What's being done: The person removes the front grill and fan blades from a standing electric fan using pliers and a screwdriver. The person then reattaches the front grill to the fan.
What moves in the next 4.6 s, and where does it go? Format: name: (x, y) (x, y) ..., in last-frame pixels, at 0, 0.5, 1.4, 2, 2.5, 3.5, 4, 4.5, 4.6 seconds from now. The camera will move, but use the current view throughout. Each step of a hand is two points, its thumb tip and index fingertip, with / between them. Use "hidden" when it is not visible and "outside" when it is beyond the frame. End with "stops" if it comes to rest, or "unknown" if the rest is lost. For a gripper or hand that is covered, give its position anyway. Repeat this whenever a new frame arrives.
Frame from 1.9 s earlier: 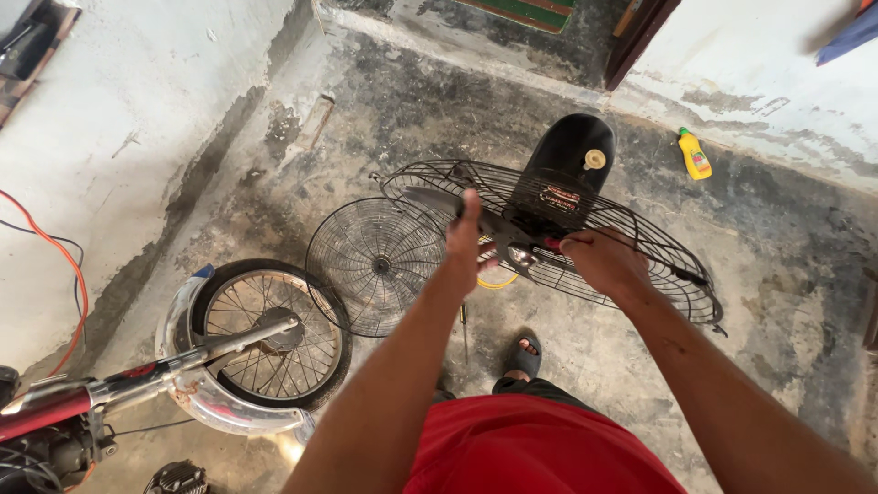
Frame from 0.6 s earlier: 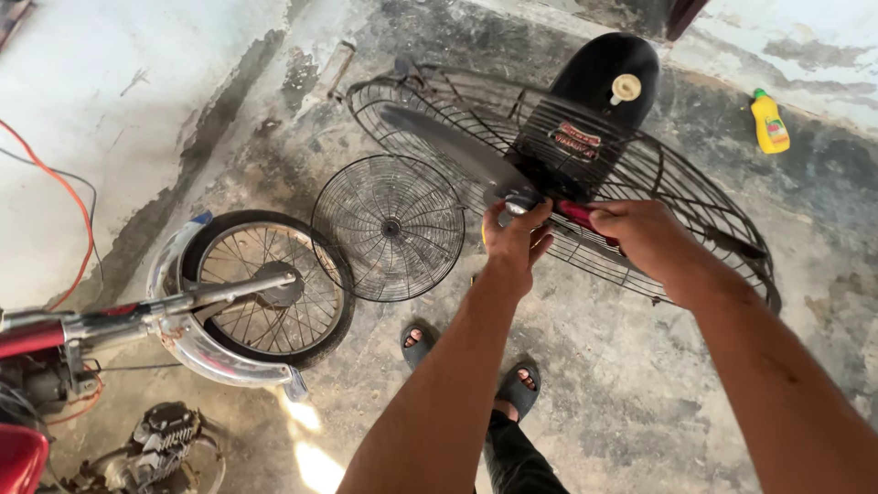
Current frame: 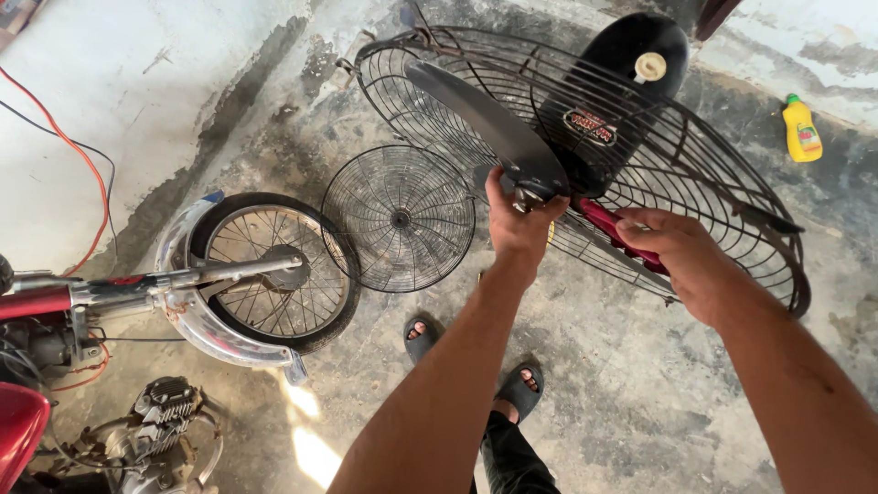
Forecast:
red-handled pliers: (601, 218) (602, 211) (595, 210) (597, 209) (578, 194) (586, 203) (590, 206) hidden hidden
left hand: (566, 202)/(505, 166) (568, 210)/(519, 178) (551, 209)/(514, 196) (550, 217)/(506, 195) (553, 221)/(510, 196) (553, 217)/(513, 199) (551, 214)/(512, 194) (547, 206)/(509, 192) (549, 207)/(511, 187)
right hand: (622, 228)/(613, 224) (620, 219)/(612, 217) (615, 214)/(604, 215) (616, 217)/(609, 215) (589, 200)/(594, 216) (551, 171)/(566, 200) (606, 217)/(609, 238) (563, 179)/(588, 197) (551, 169)/(586, 180)

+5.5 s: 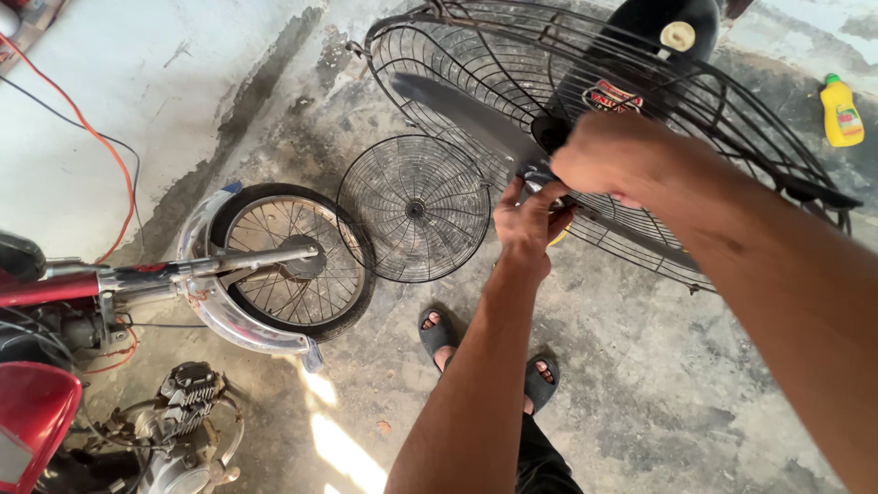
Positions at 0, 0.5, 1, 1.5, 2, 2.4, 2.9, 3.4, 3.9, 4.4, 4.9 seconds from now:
black three-blade fan propeller: (538, 176) (535, 171) (542, 179) (545, 182) (543, 178) (539, 174) (545, 176) (550, 189) (553, 183) (540, 181) (549, 187)
red-handled pliers: hidden hidden (597, 189) (604, 190) (580, 173) (581, 174) (583, 175) (585, 184) (606, 192) (601, 180) (619, 191)
left hand: (565, 188)/(527, 174) (565, 187)/(532, 170) (566, 188)/(542, 171) (570, 188)/(550, 172) (567, 189)/(548, 171) (564, 182)/(525, 172) (575, 193)/(539, 174) (569, 194)/(549, 186) (582, 197)/(529, 169) (562, 188)/(527, 180) (580, 205)/(520, 169)
right hand: (568, 161)/(596, 188) (558, 166)/(585, 182) (610, 195)/(620, 227) (618, 195)/(631, 229) (596, 176)/(615, 209) (575, 168)/(597, 182) (604, 170)/(631, 185) (601, 183)/(621, 213) (614, 185)/(625, 219) (619, 180)/(637, 205) (617, 179)/(627, 206)

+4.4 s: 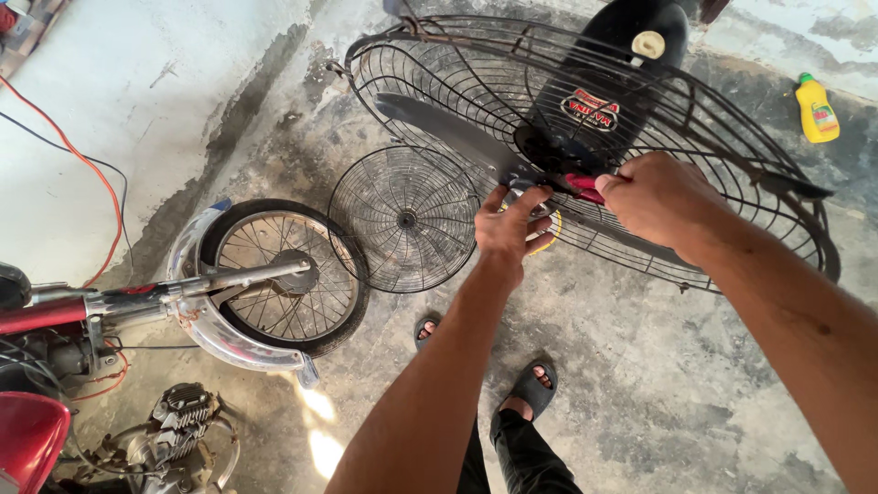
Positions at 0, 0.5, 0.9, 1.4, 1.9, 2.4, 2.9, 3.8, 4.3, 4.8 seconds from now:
red-handled pliers: (583, 185) (601, 195) (583, 185) (598, 196) (590, 189) (586, 185) stops
left hand: (546, 194)/(512, 188) (565, 210)/(505, 177) (546, 200)/(505, 191) (566, 211)/(513, 178) (566, 206)/(513, 177) (550, 206)/(514, 186) (543, 205)/(513, 194) (536, 204)/(519, 198) (557, 211)/(513, 186) (537, 203)/(524, 196)

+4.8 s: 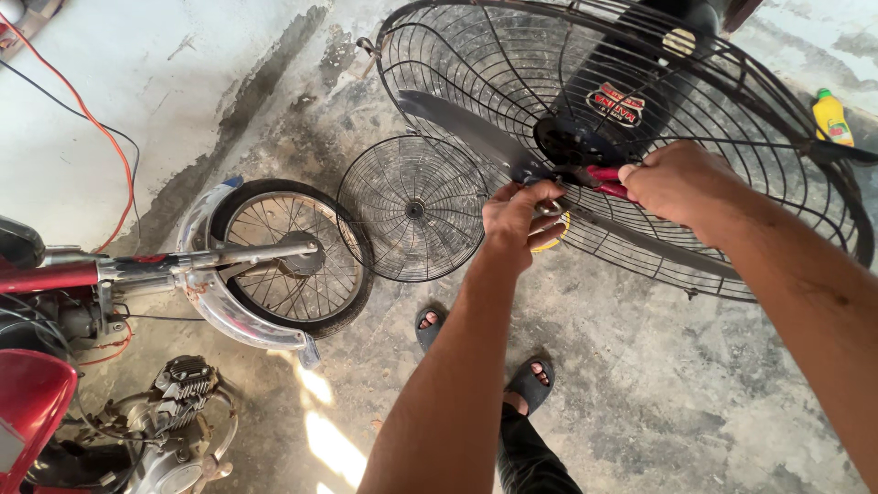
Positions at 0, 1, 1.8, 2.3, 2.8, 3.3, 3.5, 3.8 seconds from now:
black three-blade fan propeller: (539, 185) (537, 185) (482, 282) (479, 301) (462, 312) (414, 311) (395, 284) (327, 190)
red-handled pliers: (604, 178) (602, 182) (599, 187) (589, 265) (534, 325) (469, 349) (462, 331) (427, 250)
left hand: (558, 192)/(543, 186) (563, 202)/(527, 188) (511, 293)/(477, 275) (492, 306)/(472, 281) (470, 323)/(461, 303) (405, 324)/(409, 305) (382, 295)/(384, 269) (312, 198)/(320, 175)
right hand: (622, 177)/(637, 201) (620, 180)/(634, 201) (612, 183)/(625, 212) (614, 265)/(611, 287) (557, 334)/(547, 341) (508, 369)/(493, 363) (499, 352)/(483, 339) (464, 291)/(449, 239)

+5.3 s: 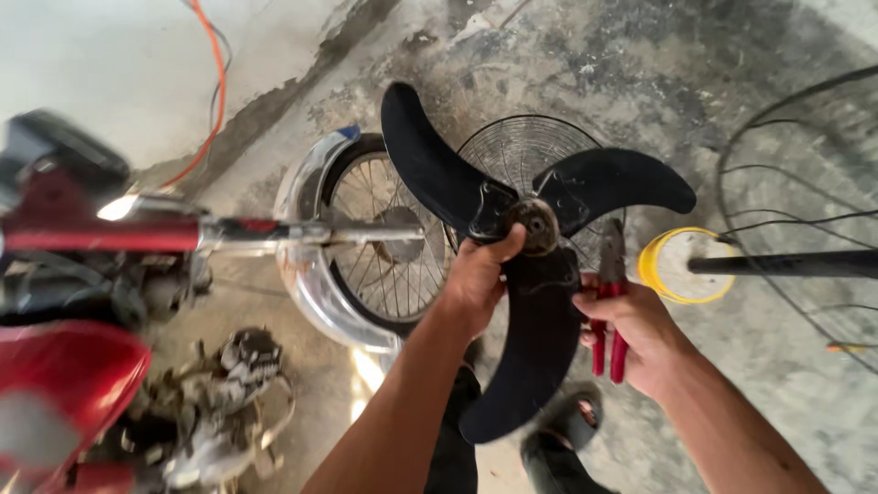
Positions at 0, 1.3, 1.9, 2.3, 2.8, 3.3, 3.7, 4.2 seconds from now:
black three-blade fan propeller: (531, 226) (545, 235) (578, 202) (568, 211) (557, 219) (558, 226) (553, 230) (547, 229)
red-handled pliers: (610, 285) (570, 268) (593, 234) (593, 221) (574, 218) (574, 229) (569, 261) (579, 280)
left hand: (523, 230)/(525, 225) (517, 298)/(512, 281) (552, 247)/(551, 242) (525, 245)/(527, 249) (516, 251)/(522, 253) (517, 257)/(520, 262) (507, 258)/(494, 253) (515, 260)/(504, 253)
right hand: (579, 300)/(584, 285) (562, 271)/(567, 269) (594, 217)/(595, 221) (579, 212)/(589, 219) (554, 224)/(572, 230) (555, 233)/(568, 239) (556, 252)/(560, 255) (567, 280)/(570, 281)

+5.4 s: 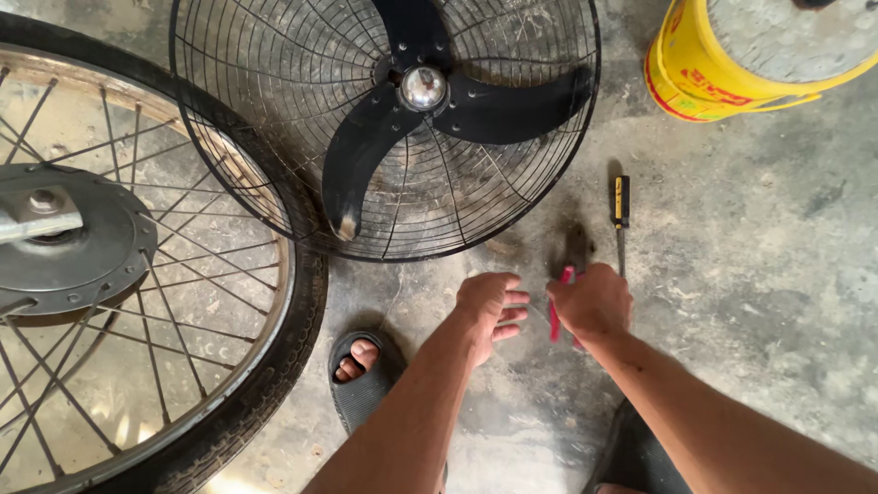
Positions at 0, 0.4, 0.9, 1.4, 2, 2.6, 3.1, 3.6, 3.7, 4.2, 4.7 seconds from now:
yellow and black screwdriver: (620, 231) (620, 231) (620, 231) (620, 231) (620, 231) (620, 231) (696, 270) hidden hidden hidden hidden
left hand: (513, 277)/(518, 278) (501, 254)/(508, 257) (531, 237)/(537, 239) (547, 219)/(557, 222) (545, 216)/(549, 223) (535, 236)/(540, 242) (537, 262)/(531, 262) (538, 183)/(555, 178) (526, 140)/(551, 136) unknown
right hand: (554, 291)/(575, 300) (495, 329)/(497, 305) (489, 360)/(493, 342) (524, 322)/(518, 319) (574, 264)/(568, 238) (640, 290)/(608, 273) (622, 293)/(604, 276) (597, 225)/(594, 222) (607, 205)/(601, 215) unknown

